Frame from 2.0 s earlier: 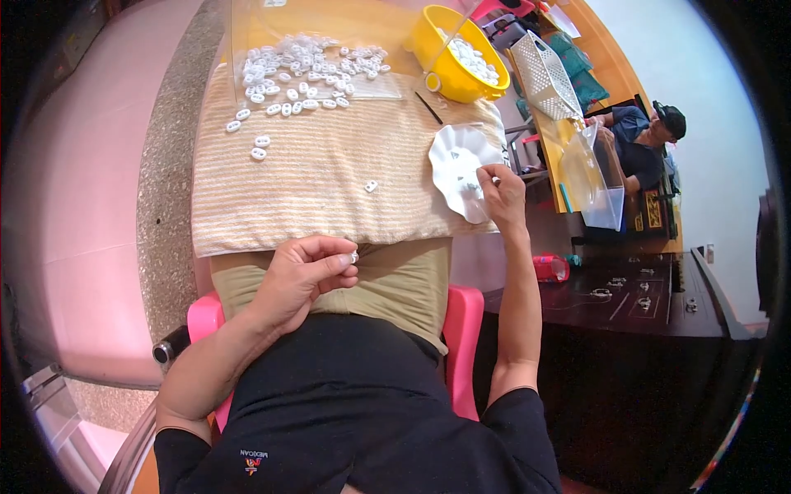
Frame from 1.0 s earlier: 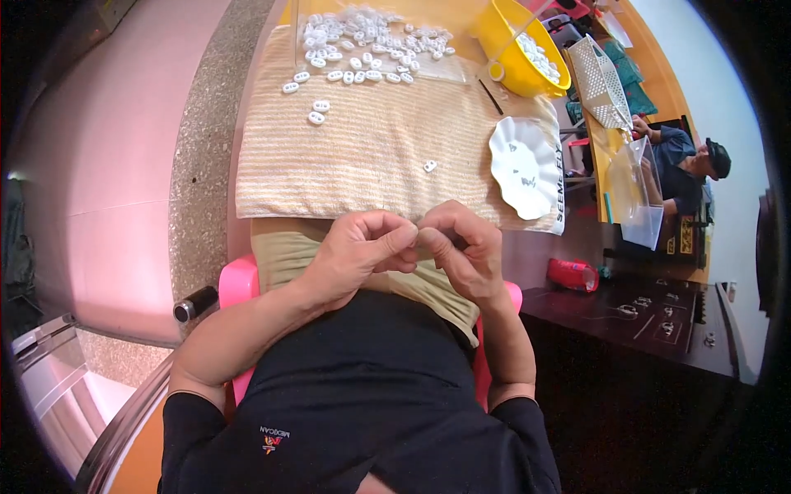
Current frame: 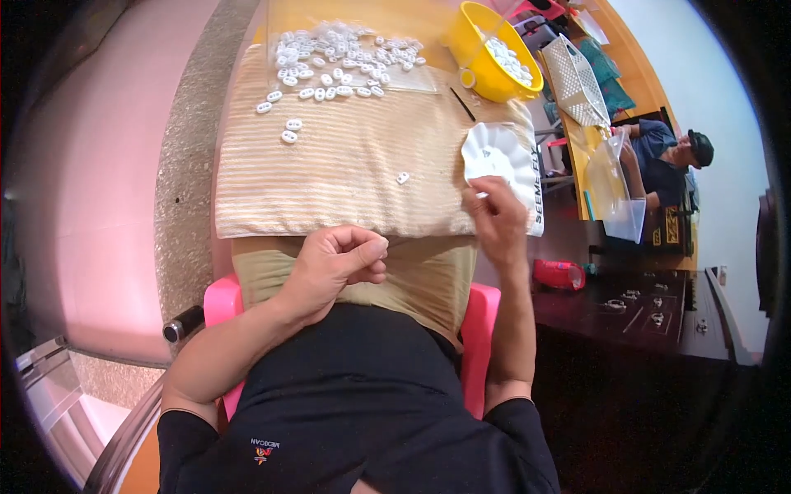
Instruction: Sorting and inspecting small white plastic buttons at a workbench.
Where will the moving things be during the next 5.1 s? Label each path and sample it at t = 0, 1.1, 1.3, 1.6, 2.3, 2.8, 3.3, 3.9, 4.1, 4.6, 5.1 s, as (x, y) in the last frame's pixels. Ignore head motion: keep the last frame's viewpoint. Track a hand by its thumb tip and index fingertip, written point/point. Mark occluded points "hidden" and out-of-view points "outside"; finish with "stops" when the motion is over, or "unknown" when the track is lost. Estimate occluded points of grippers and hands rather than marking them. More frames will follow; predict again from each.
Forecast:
left hand: (381, 243)/(383, 248) (378, 244)/(383, 235) (376, 242)/(381, 235) (376, 241)/(379, 234) (375, 240)/(379, 234) (374, 243)/(378, 235) (376, 240)/(379, 232) (375, 239)/(378, 231) stops
right hand: (470, 196)/(469, 187) (403, 239)/(399, 239) (397, 241)/(392, 242) (396, 243)/(390, 242) (392, 241)/(386, 244) (389, 241)/(383, 244) (389, 237)/(381, 239) (392, 238)/(387, 236) (393, 237)/(390, 234) (393, 116)/(390, 106) (376, 107)/(378, 99)

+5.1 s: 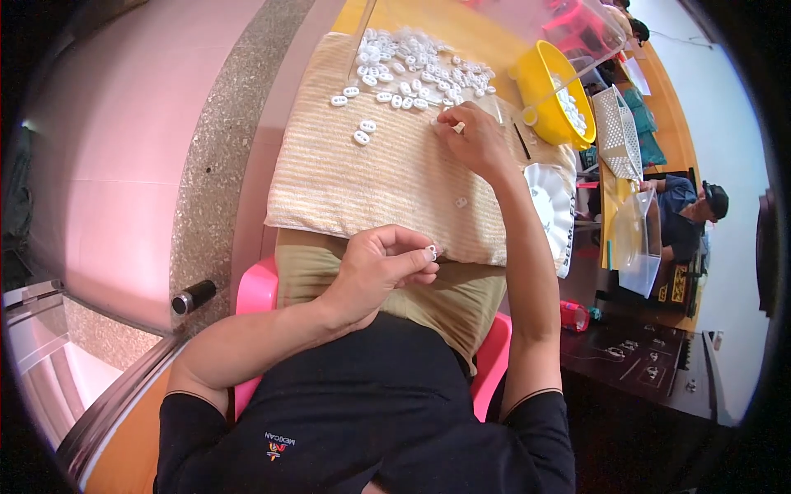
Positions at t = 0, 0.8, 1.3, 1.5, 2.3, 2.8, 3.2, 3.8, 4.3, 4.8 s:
white oval two-hole button shell: hidden hidden hidden (449, 155) (449, 234) (444, 244) (440, 246) (438, 251) (439, 252) (445, 255)
right hand: (442, 126)/(444, 118) (454, 156)/(448, 147) (450, 152)/(446, 149) (453, 159)/(451, 151) (448, 245)/(443, 219) (442, 255)/(437, 232) (440, 256)/(435, 232) (436, 261)/(430, 236) (436, 262)/(431, 238) (442, 265)/(437, 239)

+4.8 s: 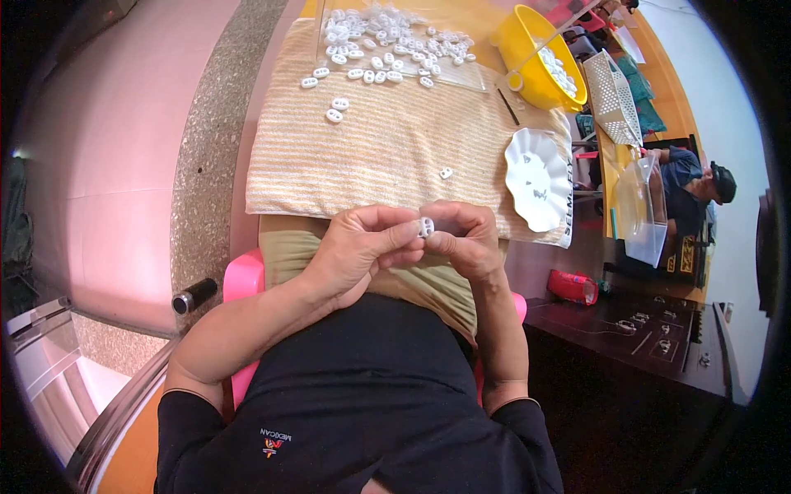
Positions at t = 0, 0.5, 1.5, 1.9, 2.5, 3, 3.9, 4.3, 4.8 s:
white oval two-hole button shell: (426, 227) (426, 228) (431, 234) (561, 114) hidden hidden hidden hidden hidden
left hand: (409, 225)/(416, 219) (414, 227)/(413, 223) (417, 231)/(413, 232) (417, 234)/(414, 232) (418, 233)/(414, 232) (419, 238)/(417, 236) (423, 243)/(425, 242) (423, 241)/(423, 241) (412, 226)/(412, 224)
right hand: (428, 239)/(422, 212) (427, 243)/(420, 217) (426, 244)/(426, 233) (555, 124)/(551, 122) (483, 87)/(483, 82) (434, 44)/(433, 42) (421, 50)/(424, 48) (424, 43)/(429, 38) (442, 58)/(440, 63)

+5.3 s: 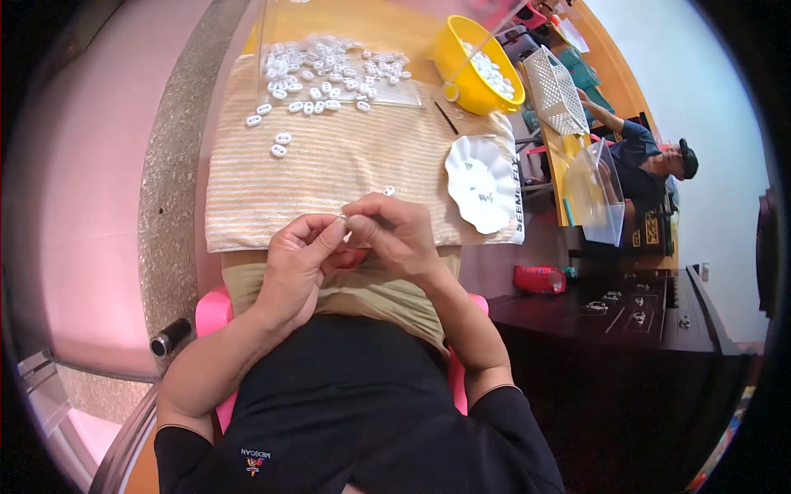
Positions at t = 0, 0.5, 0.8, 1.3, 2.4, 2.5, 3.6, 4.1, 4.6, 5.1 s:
small white plastic insert: (344, 220) (353, 236) (360, 245) (362, 247) (365, 247) (365, 247) (363, 246) stops
left hand: (336, 223)/(344, 221) (343, 233)/(345, 234) (352, 243)/(351, 241) (355, 248)/(354, 243) (360, 247)/(362, 241) (360, 248)/(363, 241) (361, 252)/(363, 244) (360, 253)/(361, 246) (358, 247)/(359, 238) (356, 247)/(358, 237)
right hand: (351, 224)/(347, 214) (417, 211)/(417, 203) (496, 170)/(499, 164) (490, 174)/(489, 167) (382, 243)/(377, 236) (382, 244)/(377, 238) (375, 249)/(371, 250) (371, 250)/(366, 253) (376, 240)/(367, 241) (379, 122)/(381, 119)

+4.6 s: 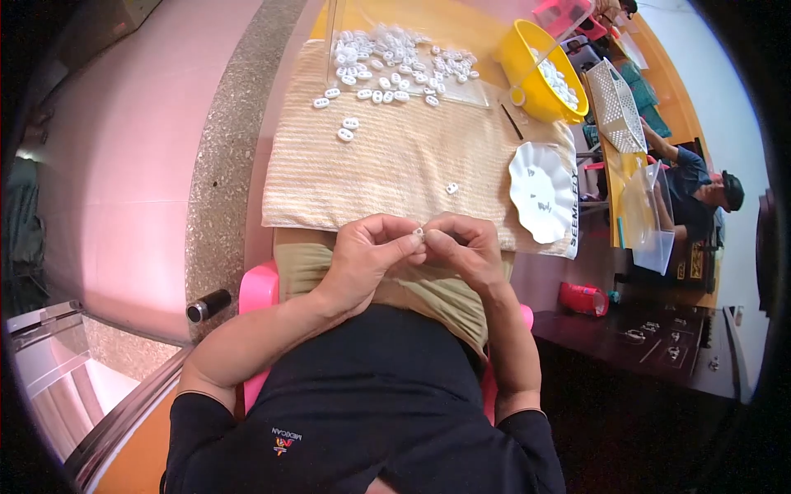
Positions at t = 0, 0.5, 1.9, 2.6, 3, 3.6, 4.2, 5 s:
white oval two-hole button shell: (431, 100) (431, 100) (432, 127) (439, 208) (436, 222) (431, 228) (425, 233) (429, 238)
right hand: (434, 232)/(424, 233) (445, 117)/(447, 114) (436, 131)/(435, 122) (441, 221)/(438, 200) (437, 235)/(435, 213) (433, 242)/(429, 218) (427, 247)/(426, 224) (432, 249)/(428, 226)

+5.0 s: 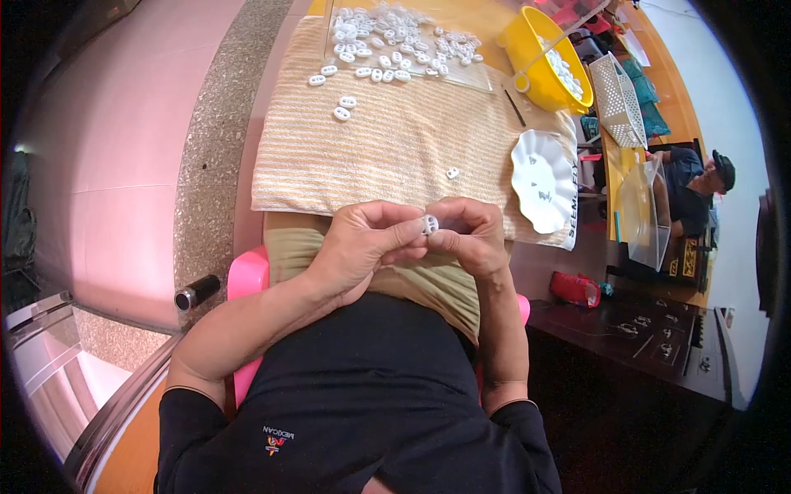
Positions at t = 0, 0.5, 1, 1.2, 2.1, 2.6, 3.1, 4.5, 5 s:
white oval two-hole button shell: (430, 225) (430, 225) (432, 221) (431, 223) (429, 224) (526, 133) (575, 85) hidden hidden
left hand: (417, 223)/(422, 219) (418, 224)/(423, 220) (418, 218)/(417, 216) (418, 219)/(415, 220) (421, 222)/(415, 222) (415, 217)/(414, 223) (418, 223)/(415, 223) (428, 235)/(423, 236) (402, 201)/(397, 196)
right hand: (431, 237)/(428, 212) (430, 237)/(428, 213) (432, 238)/(428, 213) (429, 241)/(426, 214) (425, 241)/(425, 214) (483, 190)/(484, 178) (568, 80)/(572, 73) (463, 71)/(460, 66) (426, 175)/(417, 161)

